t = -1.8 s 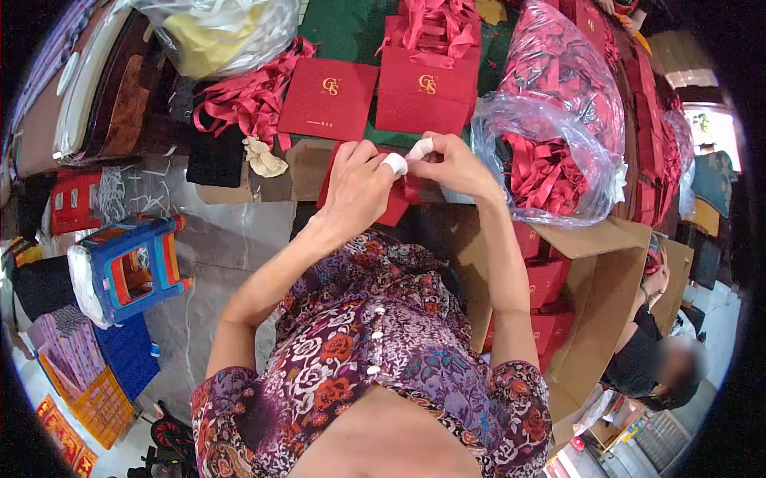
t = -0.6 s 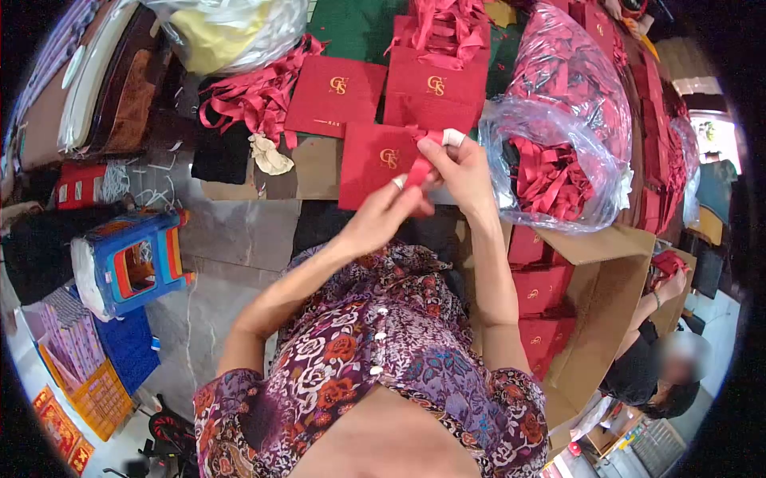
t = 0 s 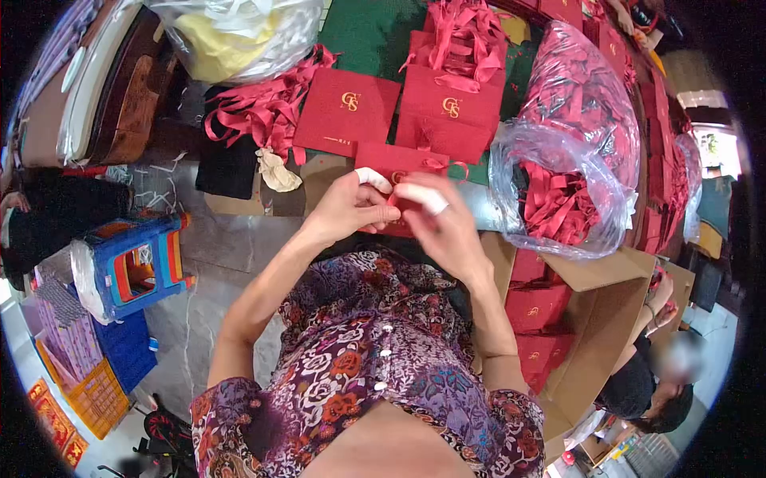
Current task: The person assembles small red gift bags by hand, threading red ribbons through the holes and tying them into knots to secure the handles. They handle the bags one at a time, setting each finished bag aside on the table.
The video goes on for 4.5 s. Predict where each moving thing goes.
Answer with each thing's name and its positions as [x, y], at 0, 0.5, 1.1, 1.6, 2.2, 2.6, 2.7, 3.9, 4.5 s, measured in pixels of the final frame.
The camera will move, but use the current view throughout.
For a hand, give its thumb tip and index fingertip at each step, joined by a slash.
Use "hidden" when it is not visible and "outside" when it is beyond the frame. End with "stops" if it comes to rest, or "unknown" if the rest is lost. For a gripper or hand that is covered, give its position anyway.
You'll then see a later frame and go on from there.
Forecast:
red gift bag: [399, 185] [399, 185] [391, 193] [400, 194] [405, 220] [404, 222] [400, 224] [412, 225] [415, 235]
red ribbon: [413, 182] [427, 170] [441, 170] [439, 164] [425, 230] [421, 226] [417, 228] [428, 222] [430, 174]
left hand: [394, 212]/[388, 191] [385, 180]/[380, 165] [370, 163]/[370, 147] [374, 159]/[371, 154] [392, 196]/[388, 183] [398, 187]/[389, 166] [397, 182]/[386, 160] [410, 172]/[408, 162] [400, 222]/[394, 182]
right hand: [410, 212]/[404, 187] [399, 198]/[401, 188] [394, 166]/[401, 165] [388, 167]/[395, 162] [408, 177]/[409, 174] [400, 169]/[399, 169] [400, 166]/[399, 165] [423, 159]/[419, 154] [449, 143]/[444, 139]

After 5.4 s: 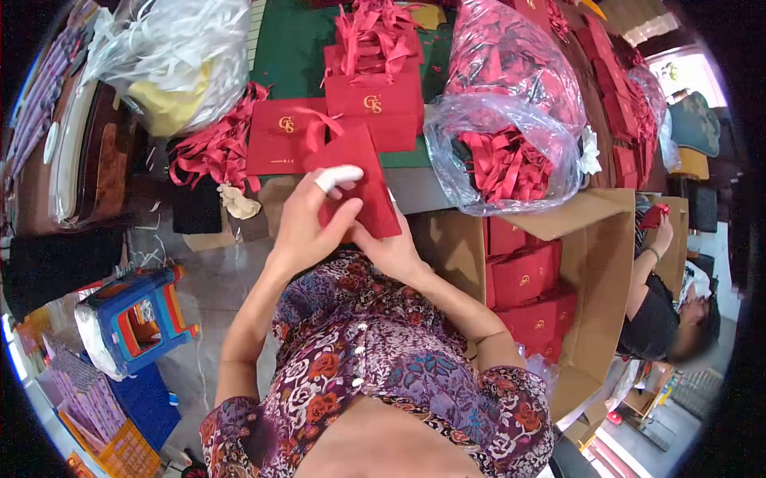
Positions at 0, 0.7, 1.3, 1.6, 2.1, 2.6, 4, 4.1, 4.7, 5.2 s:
red gift bag: [357, 179] [383, 196] [372, 203] [365, 200] [364, 202] [361, 198] [354, 198] [344, 195] [327, 191] [322, 183]
red ribbon: [321, 125] [342, 136] [322, 154] [321, 142] [315, 152] [309, 149] [334, 137] [317, 135] [308, 136] [300, 134]
red ribbon: hidden hidden hidden [438, 167] [440, 166] [437, 159] [388, 179] [374, 166] [378, 179] [358, 191]
left hand: [350, 201]/[354, 174] [368, 190]/[366, 171] [361, 189]/[357, 167] [355, 176]/[353, 161] [356, 181]/[359, 166] [353, 173]/[354, 161] [364, 185]/[357, 177] [348, 169]/[339, 162] [384, 209]/[389, 203] [347, 213]/[346, 204]
right hand: [345, 227]/[353, 191] [471, 167]/[472, 161] [449, 162]/[451, 158] [383, 181]/[381, 172] [382, 173]/[383, 168] [374, 170]/[379, 162] [383, 133]/[381, 133] [401, 171]/[402, 163] [364, 155]/[355, 155] [350, 215]/[342, 183]

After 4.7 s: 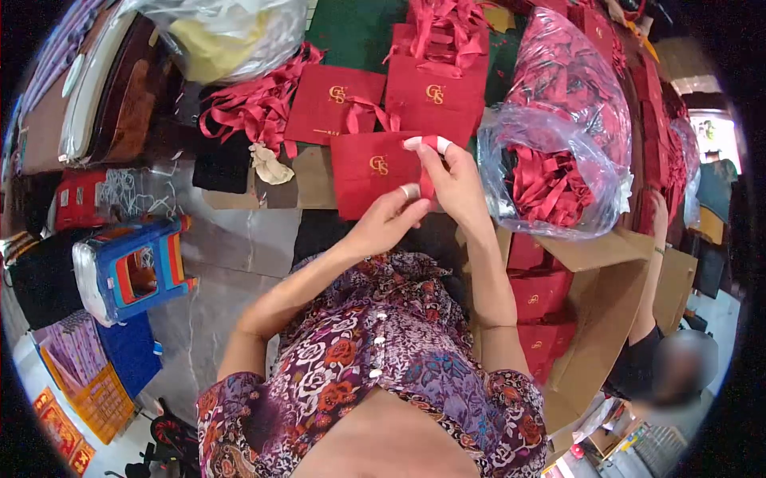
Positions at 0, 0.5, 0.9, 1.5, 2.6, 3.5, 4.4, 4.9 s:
red gift bag: [375, 174] [372, 166] [372, 166] [366, 177] [379, 183] [398, 199] [401, 194] [410, 178]
red ribbon: [363, 111] [356, 108] [356, 108] [356, 106] [366, 109] [378, 124] [390, 117] [397, 118]
red ribbon: [429, 173] [406, 181] [415, 149] [421, 140] [436, 155] [405, 201] [413, 198] [423, 175]
left hand: [428, 205]/[433, 199] [389, 201]/[388, 191] [375, 194]/[371, 175] [347, 150]/[343, 136] [369, 154]/[358, 147] [389, 157]/[373, 142] [398, 139]/[395, 135] [389, 167]/[373, 140]
right hand: [421, 146]/[410, 143] [397, 206]/[396, 171] [378, 206]/[374, 193] [370, 150]/[375, 145] [386, 165]/[386, 153] [402, 132]/[397, 132] [414, 141]/[411, 134] [447, 120]/[442, 122]

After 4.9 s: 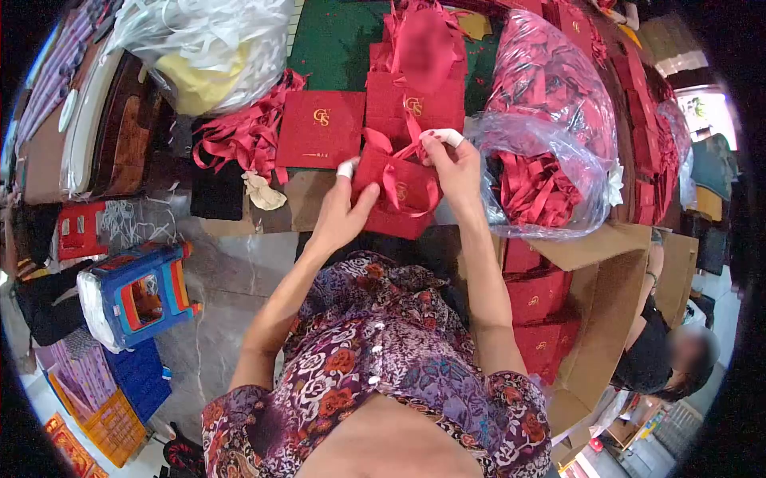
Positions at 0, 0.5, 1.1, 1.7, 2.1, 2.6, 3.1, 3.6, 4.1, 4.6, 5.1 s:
red gift bag: [396, 195] [408, 179] [415, 126] stops
red gift bag: [321, 128] [321, 128] [328, 130] [325, 167] [342, 205] [380, 225] [382, 216] [387, 216] stops
red ribbon: [378, 139] [393, 108] hidden hidden hidden hidden hidden hidden hidden hidden hidden
red ribbon: [407, 191] [437, 114] [422, 96] stops
left hand: [375, 186]/[358, 161] [382, 167]/[368, 142] [317, 101]/[317, 80] [314, 141]/[305, 121] [329, 183]/[320, 164] [370, 204]/[361, 186] [373, 194]/[374, 177] [380, 196]/[382, 178] [387, 192]/[379, 182] [390, 206]/[389, 200] [399, 212]/[395, 203]
right hand: [427, 135]/[422, 138] [462, 78]/[459, 66] [447, 113]/[471, 89] [504, 189]/[503, 176] [500, 188]/[502, 183] [500, 187]/[501, 182] [402, 193]/[405, 185] [401, 186]/[404, 182] [400, 192]/[401, 185] [400, 192]/[404, 188] [399, 180]/[400, 177]

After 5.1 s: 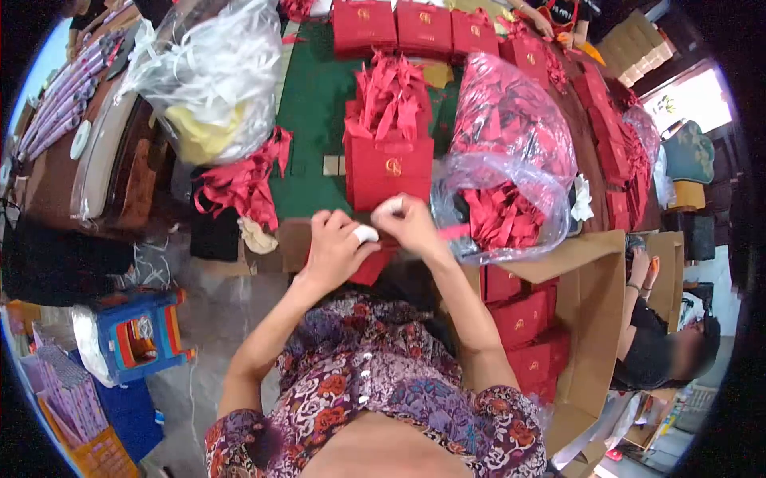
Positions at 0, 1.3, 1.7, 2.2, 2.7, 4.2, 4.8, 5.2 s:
red gift bag: [369, 256] [325, 236] [319, 237] [322, 239] [321, 245] [346, 258] [358, 265] [355, 268]
red ribbon: [451, 233] [354, 220] [344, 208] [360, 209] [370, 216] [372, 264] [365, 259] [354, 250]
left hand: [376, 247]/[371, 239] [359, 248]/[366, 253] [335, 246]/[351, 247] [298, 225]/[293, 208] [306, 226]/[304, 218] [335, 239]/[327, 232] [336, 225]/[324, 226] [340, 219]/[330, 218]
right hand: [375, 220]/[375, 218] [356, 214]/[353, 209] [348, 253]/[340, 240] [324, 230]/[326, 223] [322, 228]/[326, 225] [340, 227]/[344, 228] [353, 209]/[359, 205] [355, 215]/[360, 211]

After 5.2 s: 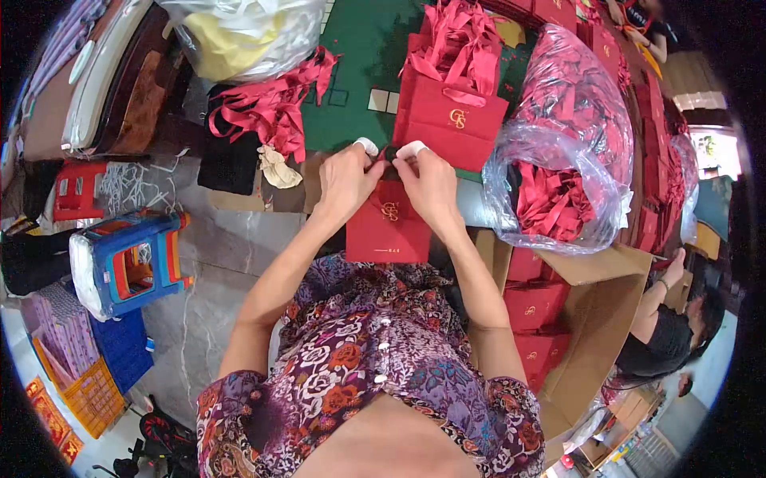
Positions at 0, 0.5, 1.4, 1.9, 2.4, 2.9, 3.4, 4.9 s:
red gift bag: [388, 221] [391, 222] [382, 223] [363, 180] [366, 186] [366, 186] [383, 199] [391, 221]
red ribbon: [389, 201] [403, 225] [436, 149] [382, 128] [385, 126] [385, 126] [382, 125] [370, 158]
red ribbon: hidden hidden hidden hidden [493, 191] [481, 207] [486, 206] [487, 215]
left hand: [380, 163]/[368, 160] [395, 176]/[391, 169] [361, 228]/[357, 184] [363, 210]/[365, 180] [415, 184]/[426, 179] [410, 194]/[408, 159] [389, 174]/[391, 156] [395, 188]/[395, 175]
right hand: [400, 162]/[406, 159] [404, 169]/[401, 164] [475, 137]/[477, 127] [524, 174]/[531, 170] [423, 203]/[425, 195] [415, 189]/[413, 180] [421, 186]/[426, 179] [407, 188]/[413, 180]

